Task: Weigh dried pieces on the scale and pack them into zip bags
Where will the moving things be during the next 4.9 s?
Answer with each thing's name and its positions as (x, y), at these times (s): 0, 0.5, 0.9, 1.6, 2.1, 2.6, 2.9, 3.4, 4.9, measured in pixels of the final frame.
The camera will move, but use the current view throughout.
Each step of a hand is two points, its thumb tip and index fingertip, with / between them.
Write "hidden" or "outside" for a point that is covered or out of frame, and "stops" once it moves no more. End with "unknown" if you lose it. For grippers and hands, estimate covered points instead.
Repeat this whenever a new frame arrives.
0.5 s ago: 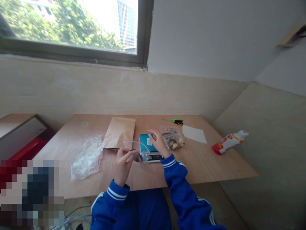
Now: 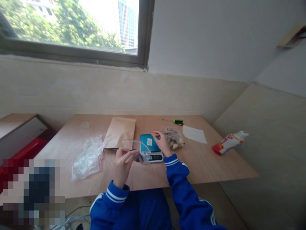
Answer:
clear zip bag with red seal: (138, 152) (137, 152) (141, 153) (144, 157) (144, 159) (145, 159) (144, 161) (141, 161) (139, 165)
left hand: (135, 154)/(138, 150) (134, 153)/(136, 149) (133, 154)/(126, 143) (128, 150)/(129, 151) (127, 151)/(127, 154) (133, 153)/(135, 153) (132, 153)/(133, 154) (132, 154)/(131, 154) (139, 158)/(139, 158)
right hand: (154, 134)/(152, 132) (145, 150)/(144, 138) (153, 147)/(147, 146) (164, 148)/(155, 150) (164, 151)/(156, 153) (162, 152)/(158, 153) (156, 154)/(154, 155) (152, 155)/(152, 156) (146, 155)/(141, 161)

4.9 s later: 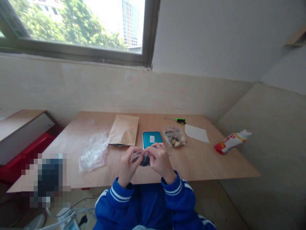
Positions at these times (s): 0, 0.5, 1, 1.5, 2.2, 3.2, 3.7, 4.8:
clear zip bag with red seal: (143, 159) (142, 159) (143, 159) (164, 149) (178, 144) (181, 147) stops
brown kraft paper pouch: (124, 131) (124, 131) (124, 131) (124, 131) (126, 127) (131, 133) stops
left hand: (143, 153)/(142, 153) (136, 150)/(138, 155) (128, 148)/(132, 153) (128, 146)/(132, 141) (125, 135)/(126, 134) (134, 139)/(136, 138) (132, 134)/(134, 134) (133, 132)/(134, 132)
right hand: (149, 151)/(145, 156) (148, 150)/(147, 155) (153, 151)/(151, 155) (173, 147)/(172, 147) (181, 138)/(184, 133) unknown

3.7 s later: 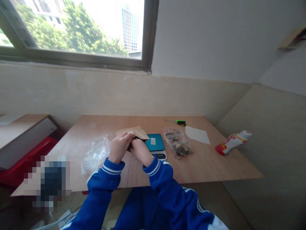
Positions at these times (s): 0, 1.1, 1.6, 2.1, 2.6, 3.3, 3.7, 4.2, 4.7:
left hand: (133, 136)/(135, 136) (135, 135)/(135, 135) (136, 144)/(137, 143) (135, 141)/(135, 141) (133, 135)/(134, 136) (131, 125)/(129, 126) (129, 127)/(128, 128) stops
right hand: (130, 145)/(127, 145) (148, 143)/(141, 145) (126, 147)/(122, 142) (131, 149)/(129, 145) (132, 150)/(129, 146) (155, 138)/(154, 134) (152, 146)/(149, 143) (154, 149)/(152, 140) (153, 150)/(151, 141)

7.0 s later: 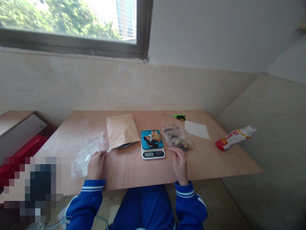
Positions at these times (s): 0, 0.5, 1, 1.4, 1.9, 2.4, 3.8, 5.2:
clear zip bag with red seal: (92, 152) (96, 145) (126, 150) (136, 152) (136, 139) (132, 140) (131, 146) (131, 143)
left hand: (105, 153)/(106, 154) (107, 147)/(106, 145) (141, 163)/(136, 151) (130, 161)/(129, 156) (129, 147)/(130, 146) (132, 143)/(133, 138) (127, 146)/(127, 152) (123, 148)/(124, 153)
right hand: (174, 152)/(169, 150) (158, 155)/(153, 153) (141, 155)/(137, 150) (148, 150)/(145, 145) (152, 146)/(153, 135) (155, 142)/(154, 141) (148, 142)/(147, 136) (126, 154)/(119, 145)

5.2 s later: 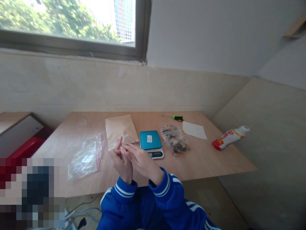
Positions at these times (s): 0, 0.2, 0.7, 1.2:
clear zip bag with red seal: (130, 144) (125, 144) (125, 149) (141, 155)
bunch of tan and dark dried pieces: hidden hidden (126, 151) (144, 158)
left hand: (123, 149)/(124, 154) (118, 151)/(120, 153) (115, 154)/(119, 155) (122, 147)/(123, 143)
right hand: (125, 154)/(119, 145) (125, 153)/(121, 140) (129, 161)/(130, 145) (157, 149)/(148, 147)

